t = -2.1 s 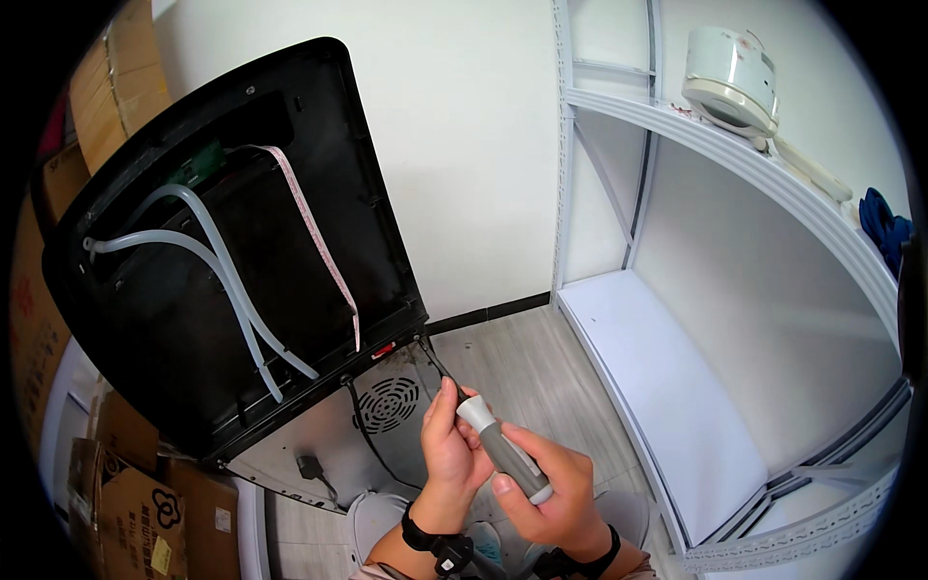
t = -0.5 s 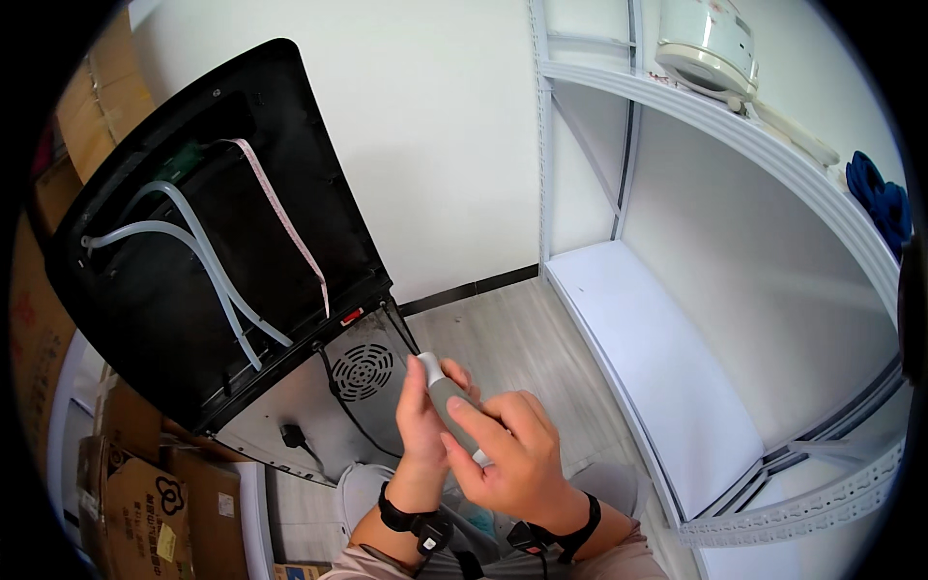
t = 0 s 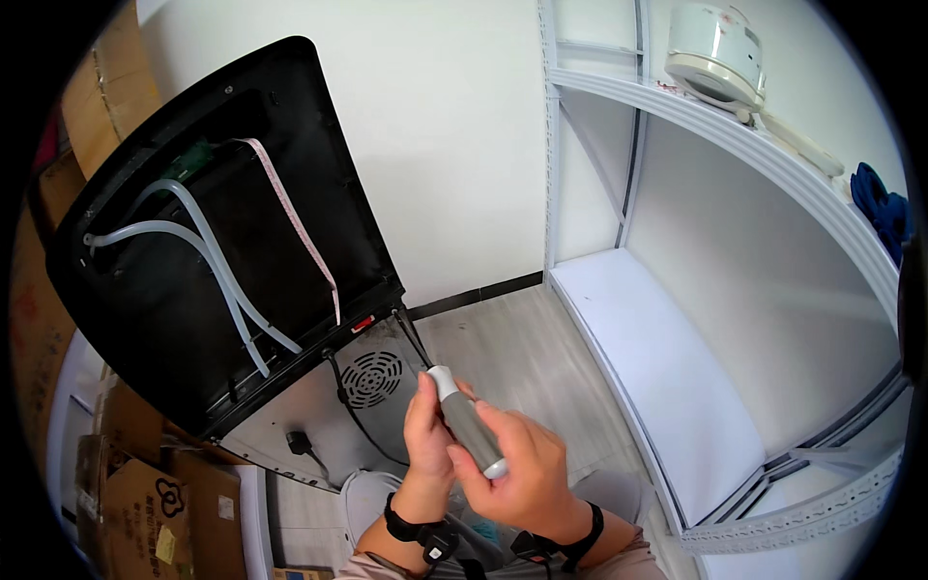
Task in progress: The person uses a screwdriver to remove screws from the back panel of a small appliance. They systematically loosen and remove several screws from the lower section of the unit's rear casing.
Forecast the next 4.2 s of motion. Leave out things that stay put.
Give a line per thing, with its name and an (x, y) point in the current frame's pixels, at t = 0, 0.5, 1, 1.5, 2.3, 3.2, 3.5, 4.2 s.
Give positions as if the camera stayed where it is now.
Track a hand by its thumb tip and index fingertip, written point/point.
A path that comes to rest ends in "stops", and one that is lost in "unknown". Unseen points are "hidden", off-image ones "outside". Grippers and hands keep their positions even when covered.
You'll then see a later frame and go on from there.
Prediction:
left hand: (413, 374)/(461, 392) (422, 378)/(464, 395) (428, 376)/(468, 392) (426, 375)/(466, 389) (433, 377)/(472, 387) (420, 373)/(463, 381) (382, 334)/(416, 324) (390, 315)/(406, 317)

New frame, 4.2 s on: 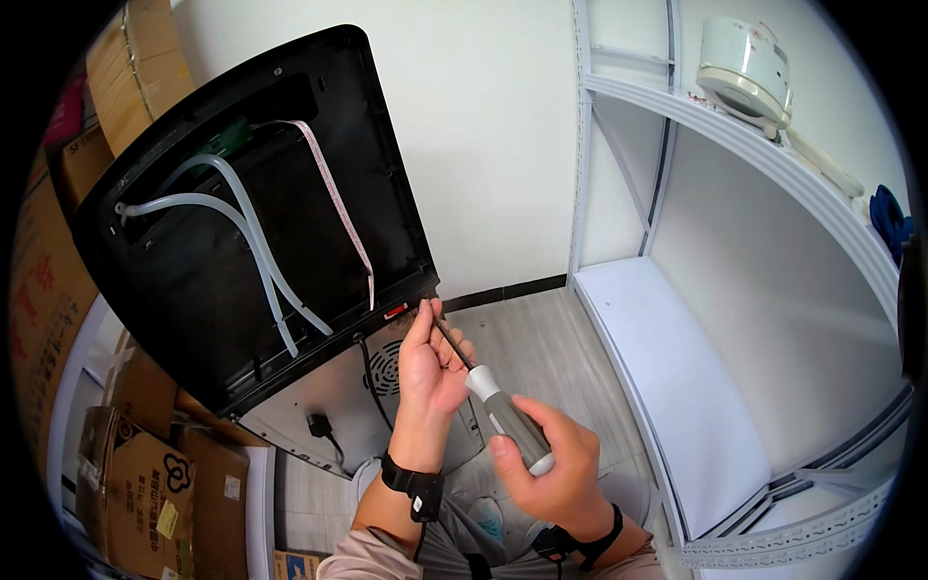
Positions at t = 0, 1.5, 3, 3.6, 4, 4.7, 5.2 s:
grey and white screwdriver: (487, 390) (507, 451) (498, 421) (499, 419) (490, 422) (491, 428) (490, 432)
left hand: (422, 304)/(439, 307) (440, 370)/(454, 397) unknown
right hand: (496, 441)/(519, 402) (533, 483)/(541, 457) (513, 455)/(522, 435) (514, 453)/(513, 433) (498, 462)/(516, 433) (497, 459)/(511, 433) (491, 461)/(505, 436)

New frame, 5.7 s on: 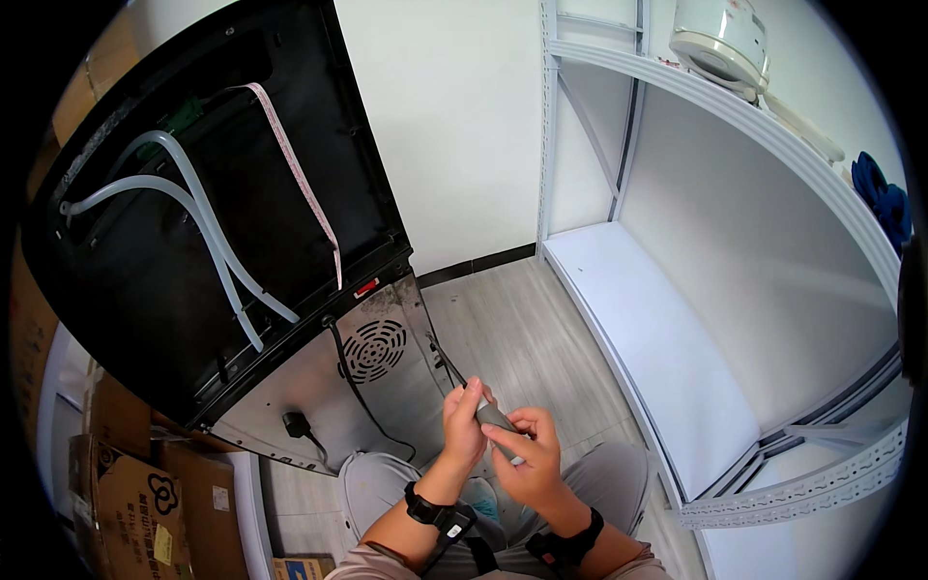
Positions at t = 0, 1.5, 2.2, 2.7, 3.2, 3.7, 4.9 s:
right hand: (495, 446)/(490, 426) (496, 442)/(511, 410) (496, 442)/(512, 410) (492, 440)/(508, 415) (499, 438)/(519, 414) unknown

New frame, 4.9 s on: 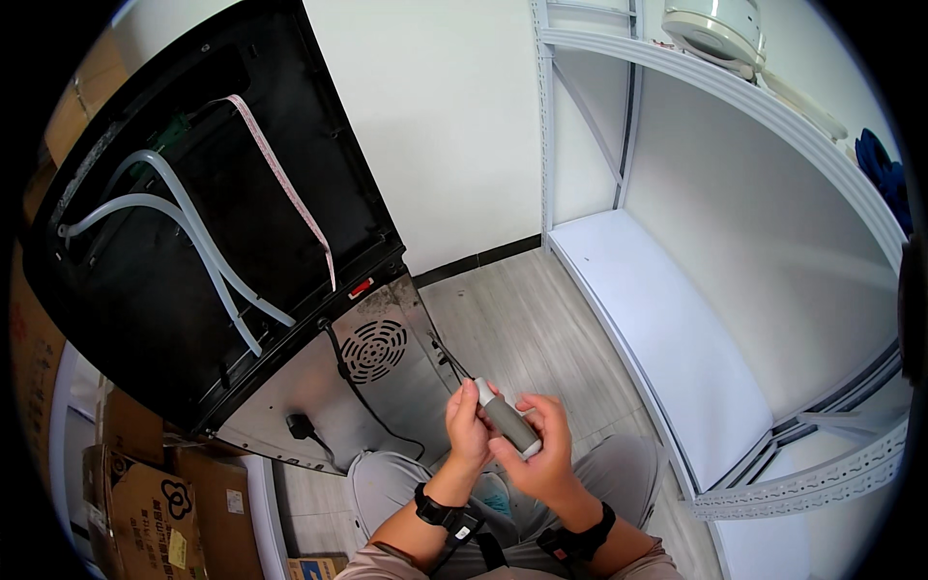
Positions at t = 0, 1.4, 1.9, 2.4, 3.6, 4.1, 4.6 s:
left hand: (464, 378)/(491, 392) (457, 378)/(488, 389) (421, 344)/(442, 339) (427, 340)/(441, 340) (461, 378)/(469, 377) (454, 369)/(468, 369) (448, 365)/(466, 369)
right hand: (500, 436)/(520, 405) (499, 437)/(511, 409) (504, 434)/(514, 411) (513, 436)/(521, 415) (528, 428)/(526, 418) (525, 424)/(523, 416) (519, 425)/(517, 417)

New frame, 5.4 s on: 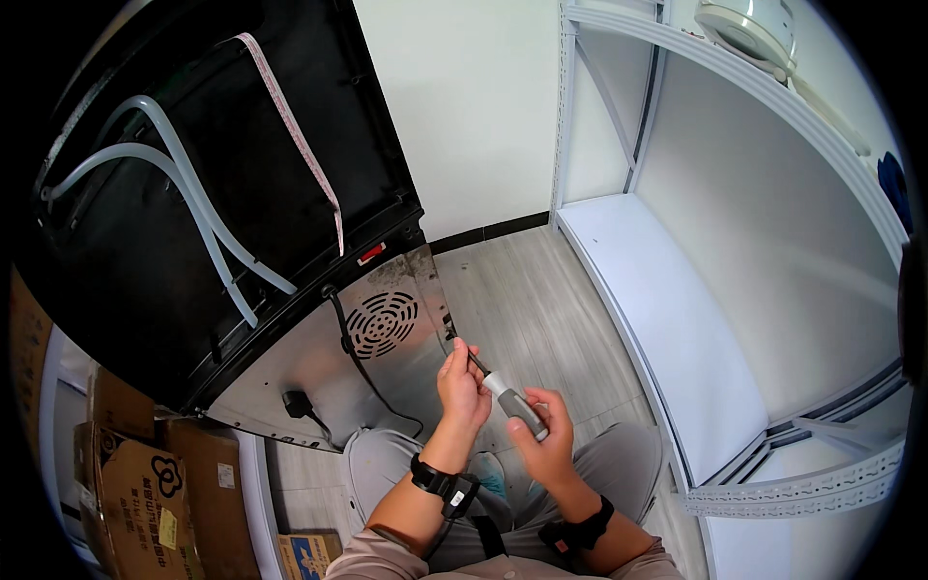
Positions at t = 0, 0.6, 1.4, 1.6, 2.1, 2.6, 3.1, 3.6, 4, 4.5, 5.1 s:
left hand: (454, 340)/(474, 352) (456, 339)/(477, 354) (463, 349)/(483, 364) (463, 352)/(485, 365) (464, 346)/(480, 363) (462, 347)/(484, 361) (459, 350)/(482, 359) (460, 344)/(480, 352) (455, 344)/(473, 343) (448, 336)/(460, 335) (441, 341)/(450, 349)
right hand: (515, 421)/(526, 395) (524, 411)/(527, 394) (515, 418)/(523, 393) (536, 403)/(515, 401) (525, 412)/(528, 392) (517, 416)/(524, 394) (525, 410)/(510, 407) (534, 406)/(524, 394) (524, 412)/(508, 402) (525, 414)/(511, 401) (529, 420)/(526, 403)

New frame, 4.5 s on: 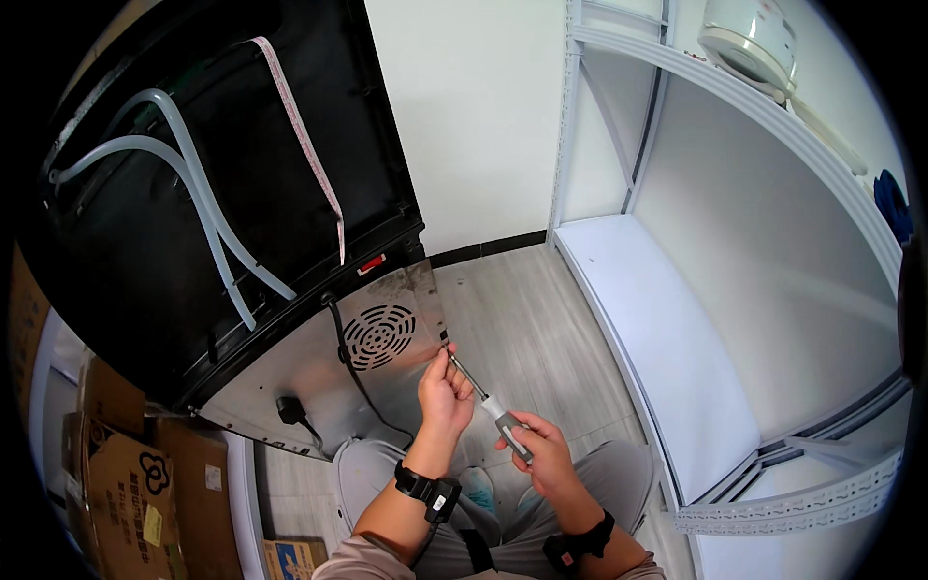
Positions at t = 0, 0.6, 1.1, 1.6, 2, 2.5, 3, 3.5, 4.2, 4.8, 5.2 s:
grey and white screwdriver: (493, 409) (504, 414) (499, 405) (489, 402) (487, 399) (488, 397) (484, 399) (488, 396) stops
left hand: (441, 350)/(453, 349) (435, 355)/(442, 363) (429, 359)/(430, 367) (427, 357)/(430, 358) (425, 354)/(429, 358) (426, 352)/(428, 357) (426, 353)/(428, 358) (425, 354)/(427, 357) (430, 354)/(433, 357) (433, 342)/(457, 345) (431, 335)/(454, 336)

